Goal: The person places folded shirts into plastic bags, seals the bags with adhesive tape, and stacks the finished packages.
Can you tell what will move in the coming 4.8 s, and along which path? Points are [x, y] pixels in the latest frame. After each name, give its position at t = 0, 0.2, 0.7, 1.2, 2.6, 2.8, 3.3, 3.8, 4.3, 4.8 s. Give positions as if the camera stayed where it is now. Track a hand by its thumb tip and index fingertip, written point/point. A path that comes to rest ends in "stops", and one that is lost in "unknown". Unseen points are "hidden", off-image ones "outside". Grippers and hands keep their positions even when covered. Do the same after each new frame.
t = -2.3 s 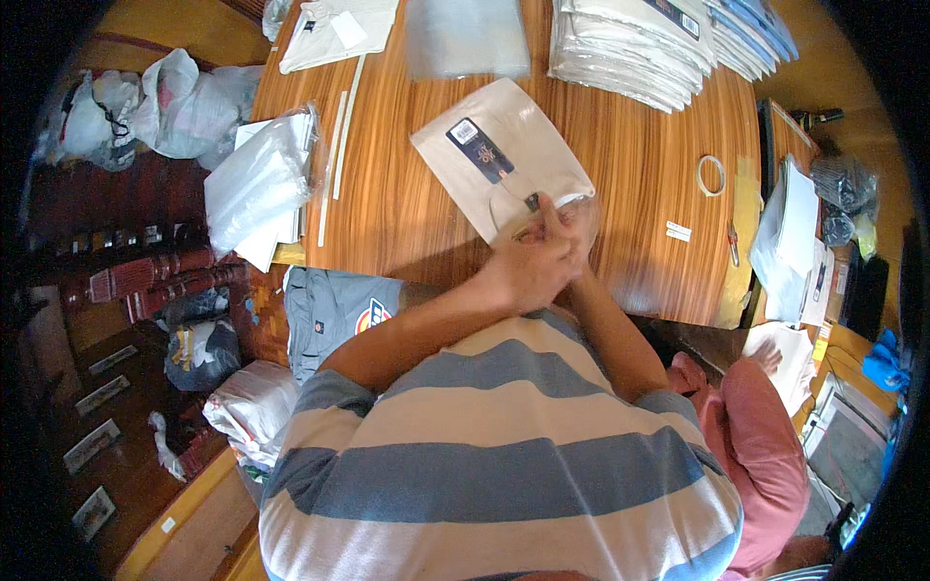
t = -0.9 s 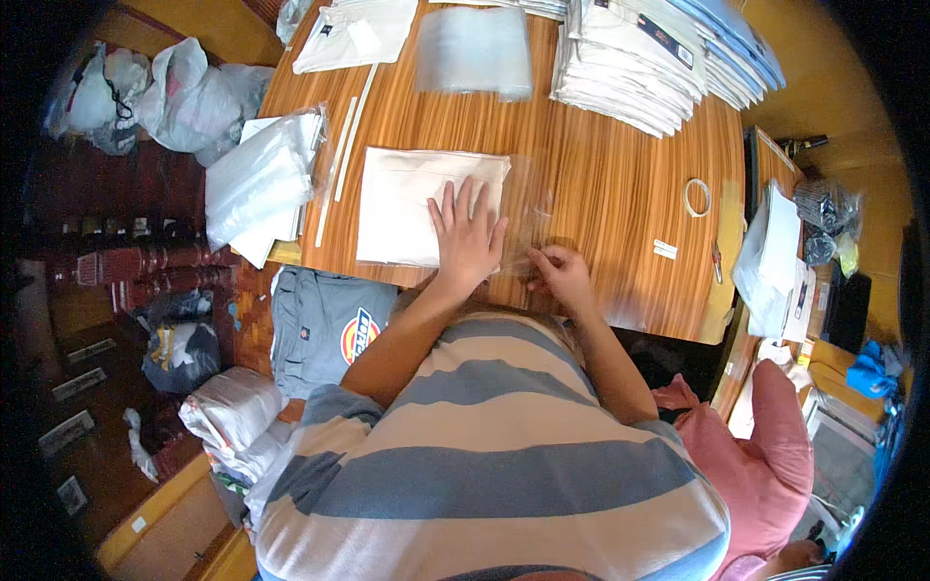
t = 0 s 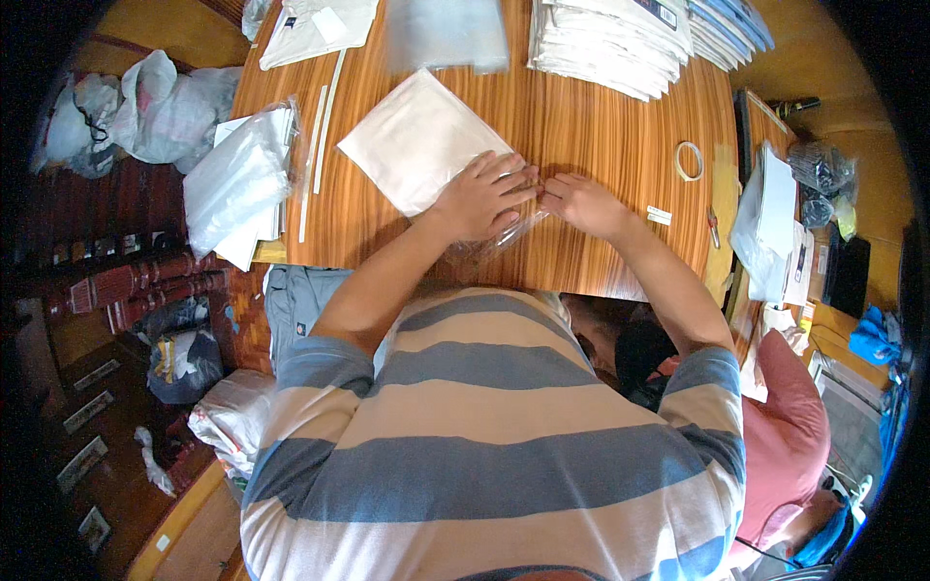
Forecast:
cream folded shirt in clear plastic bag: [433, 154] [437, 150] [443, 148] [444, 149] [445, 149] [446, 150] [452, 155] [446, 158] [445, 152] [442, 152]
left hand: [517, 215]/[535, 187] [518, 224]/[541, 197] [512, 223]/[532, 200] [511, 222]/[542, 203] [515, 225]/[550, 205] [515, 225]/[550, 205] [503, 253]/[524, 206] [449, 268]/[455, 246] [407, 188]/[419, 193] [396, 184]/[402, 190]
right hand: [554, 212]/[554, 205] [566, 236]/[563, 228] [536, 235]/[532, 225] [523, 253]/[519, 241] [481, 292]/[477, 282] [491, 303]/[479, 295] [557, 249]/[555, 239] [547, 212]/[549, 209] [512, 150]/[508, 156] [506, 142]/[512, 152]

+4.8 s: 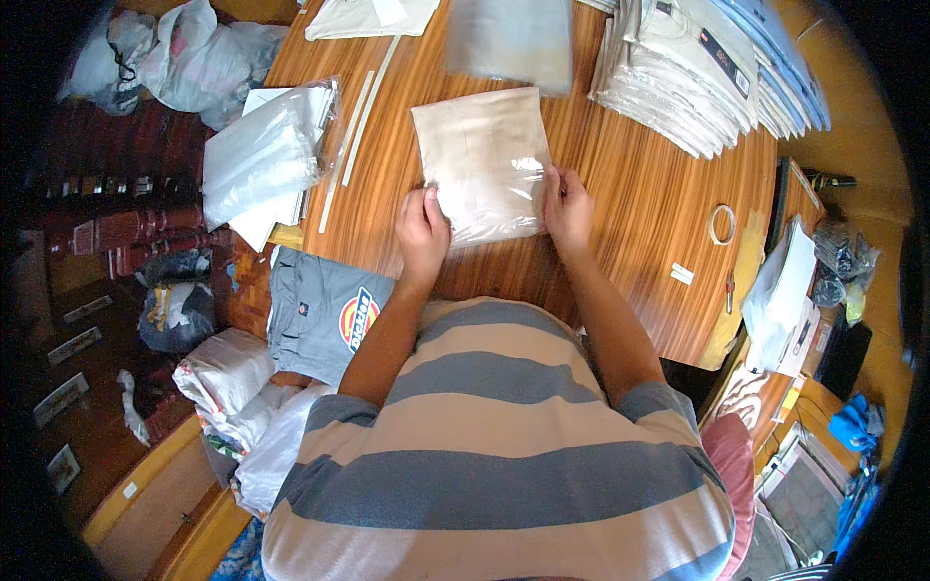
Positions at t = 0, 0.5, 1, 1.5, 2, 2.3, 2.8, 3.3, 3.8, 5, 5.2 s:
cream folded shirt in clear plastic bag: [484, 166] [483, 166] [487, 163] [497, 170] [499, 188] [499, 190] [499, 188] [501, 191] [511, 174] [524, 208] [574, 165]
left hand: [431, 190]/[435, 196] [430, 184]/[429, 194] [486, 196]/[478, 157] [480, 204]/[487, 161] [511, 197]/[511, 150] [511, 207]/[510, 163] [509, 205]/[508, 156] [482, 231]/[463, 157] [416, 187]/[397, 141] [462, 182]/[450, 175] [484, 148]/[478, 146]
right hand: [551, 170]/[553, 179] [553, 166]/[556, 183] [546, 162]/[552, 174] [530, 168]/[539, 130] [488, 185]/[521, 138] [482, 194]/[520, 145] [492, 181]/[522, 142] [509, 153]/[522, 122] [568, 234]/[574, 214] [573, 241]/[576, 241] [636, 208]/[639, 202]

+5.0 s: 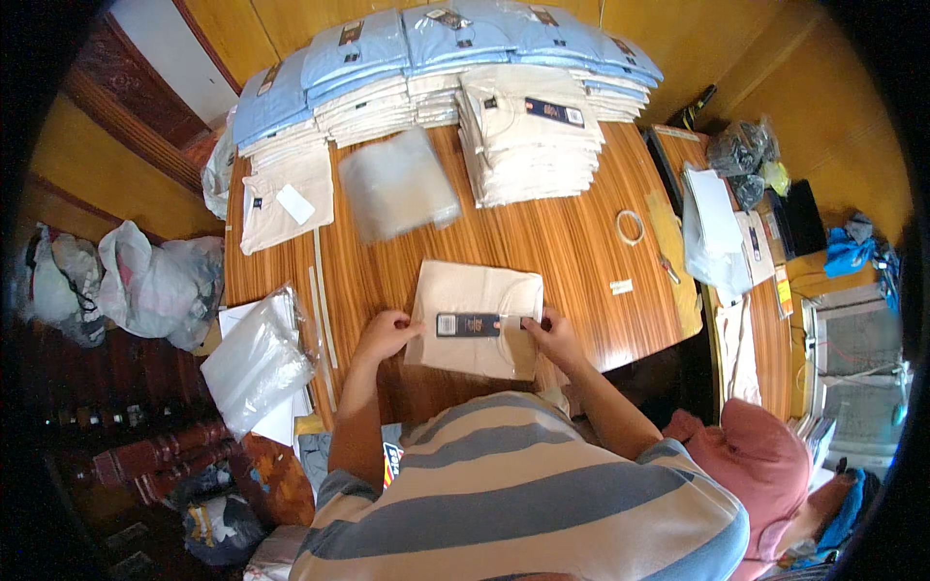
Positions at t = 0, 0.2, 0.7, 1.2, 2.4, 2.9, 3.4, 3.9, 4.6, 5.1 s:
cream folded shirt in clear plastic bag: [475, 320] [491, 272] [529, 103] stops
cream folded shirt with hang tag: [288, 203] [288, 203] [288, 203] [288, 203] [346, 218] [455, 322] [458, 323] stops
left hand: [421, 324]/[408, 323] [424, 295]/[418, 295] [485, 117]/[460, 115] [419, 234]/[416, 228] [323, 255]/[328, 223] [435, 342]/[427, 327] [416, 341]/[415, 329] stops
right hand: [525, 321]/[528, 319] [552, 270]/[553, 263] [571, 103]/[577, 96] [547, 201]/[541, 198] [407, 206]/[417, 202] [516, 297]/[518, 274] [465, 357]/[447, 331] [475, 295]/[465, 280] [490, 372]/[465, 346] [486, 372]/[466, 356]

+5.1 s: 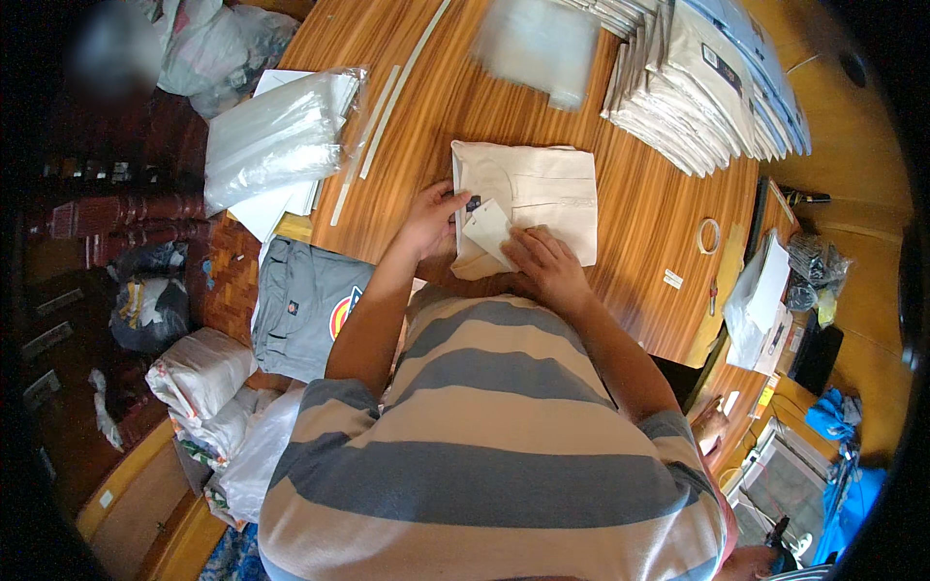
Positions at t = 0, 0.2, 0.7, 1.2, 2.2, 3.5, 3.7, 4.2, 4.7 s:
clear plastic bag: hidden hidden hidden hidden [537, 41] [577, 170] [563, 158] [533, 101] [579, 52]
left hand: [466, 191]/[470, 186] [468, 192]/[470, 187] [466, 192]/[470, 187] [445, 253]/[440, 258] [495, 159]/[479, 148] [536, 101]/[544, 109] [541, 86]/[541, 90] [511, 57]/[520, 63] [531, 19]/[530, 4]
right hand: [516, 270]/[509, 242] [532, 264]/[531, 242] [587, 226]/[599, 221] [601, 237]/[609, 235] [550, 67]/[560, 66] [654, 170]/[644, 163] [652, 160]/[586, 163] [582, 133]/[561, 122] [664, 66]/[661, 62]

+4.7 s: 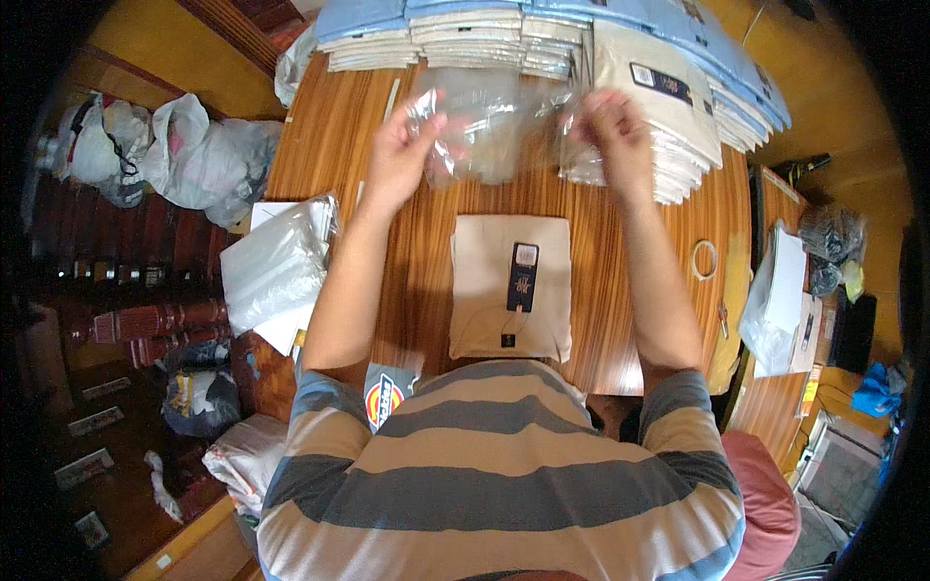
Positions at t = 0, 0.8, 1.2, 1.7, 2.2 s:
clear plastic bag: [501, 134] [505, 153] [513, 167] [518, 164] [518, 180]
left hand: [443, 120]/[443, 99] [463, 199]/[455, 196] [466, 227]/[461, 226] [471, 235]/[463, 230] [470, 242]/[462, 238]
right hand: [591, 112]/[589, 107] [557, 212]/[566, 209] [568, 228]/[574, 229] [574, 224]/[577, 225] [582, 241]/[578, 246]

